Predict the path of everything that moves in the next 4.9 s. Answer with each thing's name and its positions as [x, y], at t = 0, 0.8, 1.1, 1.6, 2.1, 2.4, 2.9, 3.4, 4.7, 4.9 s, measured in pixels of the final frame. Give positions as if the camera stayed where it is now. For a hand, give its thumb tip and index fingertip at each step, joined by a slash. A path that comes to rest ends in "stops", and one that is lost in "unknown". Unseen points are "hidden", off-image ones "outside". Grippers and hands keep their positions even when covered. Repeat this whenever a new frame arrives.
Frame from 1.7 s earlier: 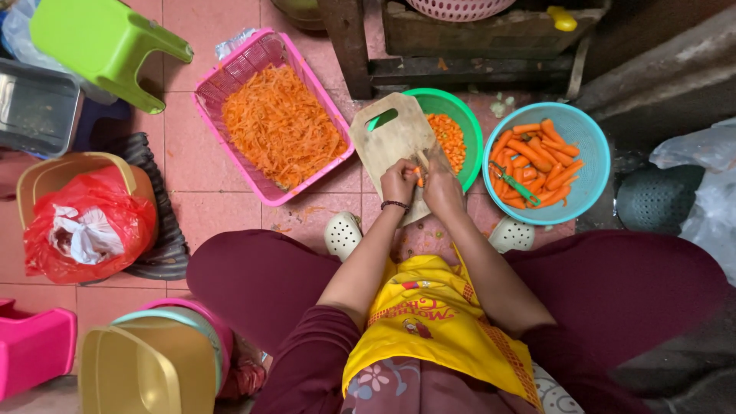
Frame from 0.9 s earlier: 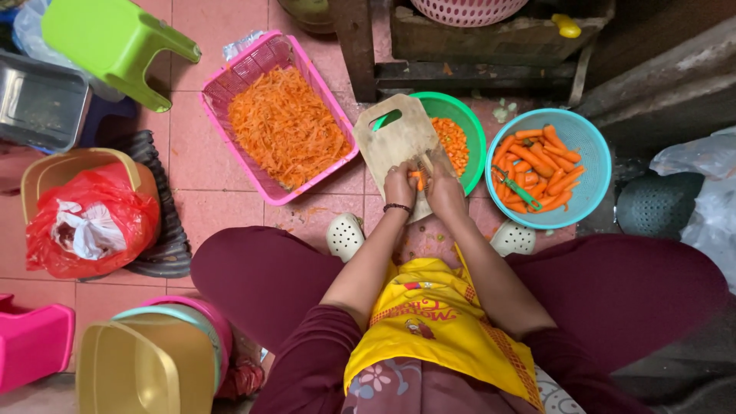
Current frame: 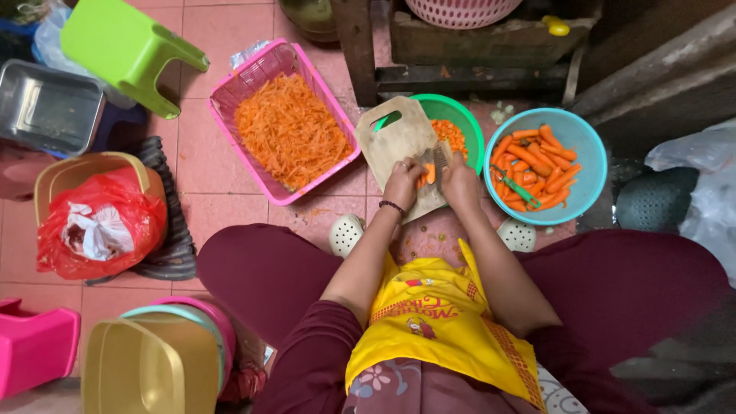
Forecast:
small cleaver with wooden handle: [438, 158] [421, 166] [420, 167] [420, 166] [440, 152] [467, 150] [420, 162] stops
short carrot piece: [425, 175] [416, 178] [417, 180] [413, 182] [426, 169] [414, 162] [394, 150] [419, 181] stops
left hand: [420, 177]/[424, 175] [415, 181]/[415, 175] [415, 181]/[413, 178] [409, 181]/[409, 180] [422, 173]/[420, 168] [440, 170]/[436, 155] [397, 152]/[394, 143] [413, 176]/[415, 175] stops
right hand: [446, 170]/[452, 161] [429, 184]/[428, 173] [426, 185]/[428, 173] [426, 185]/[427, 170] [445, 166]/[452, 156] [468, 159]/[476, 155] [421, 178]/[422, 173] [433, 175]/[434, 168] [436, 182]/[437, 172] [432, 184]/[431, 174]

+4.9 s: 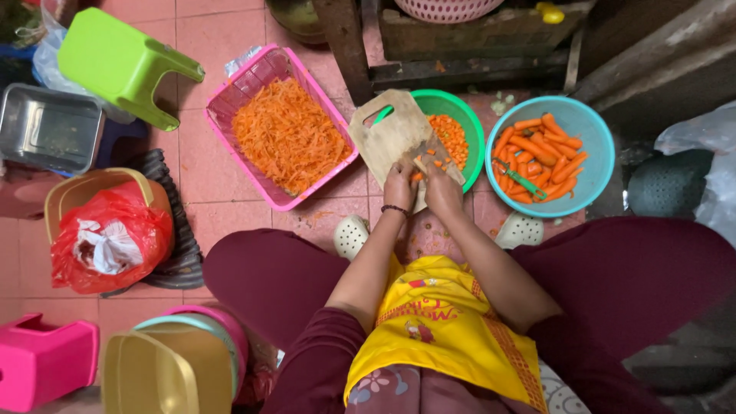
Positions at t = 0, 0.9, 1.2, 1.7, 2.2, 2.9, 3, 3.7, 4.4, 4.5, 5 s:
wooden cutting board: [401, 146] [401, 146] [401, 146] [401, 146] [405, 143] [411, 143] [417, 140] [408, 148] [397, 144] stops
small cleaver with wooden handle: [422, 163] [415, 157] [416, 156] [422, 158] [434, 138] [462, 121] [500, 115] [518, 154] [562, 119] [551, 134] [517, 162]
left hand: [417, 180]/[415, 173] [412, 176]/[411, 173] [413, 176]/[411, 174] [404, 173]/[404, 169] [386, 174]/[365, 157] [389, 169]/[365, 150] [399, 165]/[378, 134] [383, 147]/[368, 126] [422, 160]/[423, 144] [423, 159]/[423, 143] [418, 158]/[417, 146]
right hand: [431, 185]/[430, 174] [427, 175]/[429, 168] [424, 177]/[423, 172] [428, 171]/[432, 159] [442, 148]/[445, 138] [461, 133]/[469, 126] [495, 126]/[505, 120] [517, 155]/[525, 154] [567, 122]/[573, 117] [556, 137]/[564, 136] [517, 160]/[523, 162]

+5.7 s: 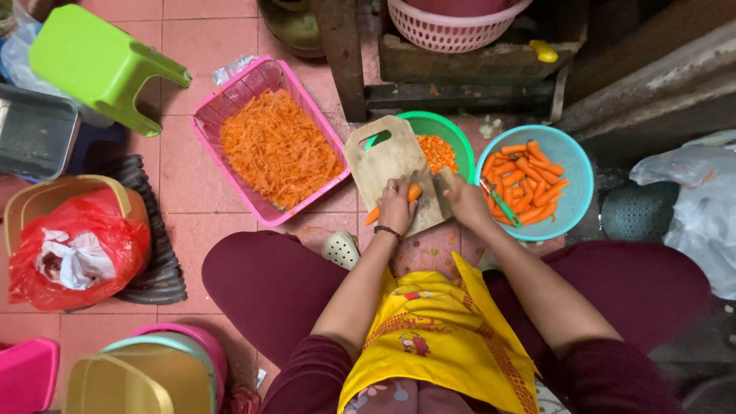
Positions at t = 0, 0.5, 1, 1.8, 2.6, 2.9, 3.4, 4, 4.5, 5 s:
small cleaver with wooden handle: [442, 187] [421, 181] [417, 182] [419, 175] [396, 186] [394, 186] [418, 182] [418, 173] [416, 178] [418, 170]
long whole carrot: [394, 204] [394, 206] [393, 207] [399, 194] [405, 193] [392, 199] [393, 191] [407, 187] stops
left hand: [417, 202]/[411, 180] [418, 202]/[415, 192] [416, 207]/[411, 189] [391, 212]/[390, 194] [395, 212]/[391, 198] [395, 212]/[386, 197] [400, 203]/[392, 188] [408, 189]/[405, 185] stops
right hand: [445, 193]/[451, 181] [431, 194]/[427, 182] [429, 196]/[428, 188] [426, 183]/[425, 173] [404, 197]/[400, 187] [401, 200]/[399, 188] [424, 191]/[426, 181] [425, 192]/[428, 183] [425, 196]/[424, 186] [424, 189]/[421, 166]

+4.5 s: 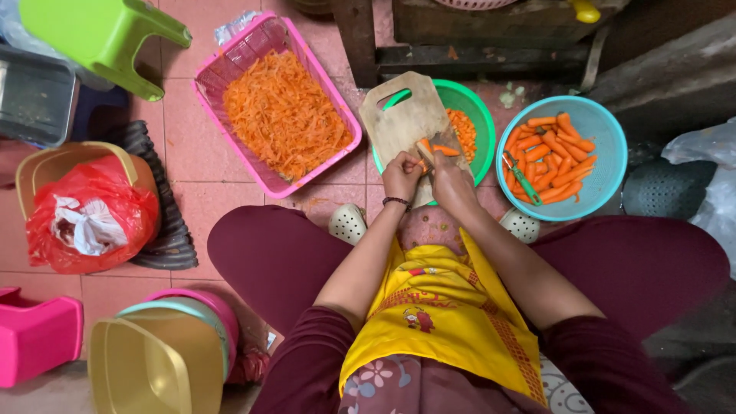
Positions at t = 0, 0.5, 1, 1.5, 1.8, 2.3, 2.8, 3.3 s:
right hand: [437, 173]/[436, 163] [436, 166]/[434, 141] [431, 176]/[428, 146] [433, 170]/[428, 150] [431, 176]/[423, 155] [430, 176]/[421, 153] [430, 176]/[426, 159] [435, 166]/[435, 148]

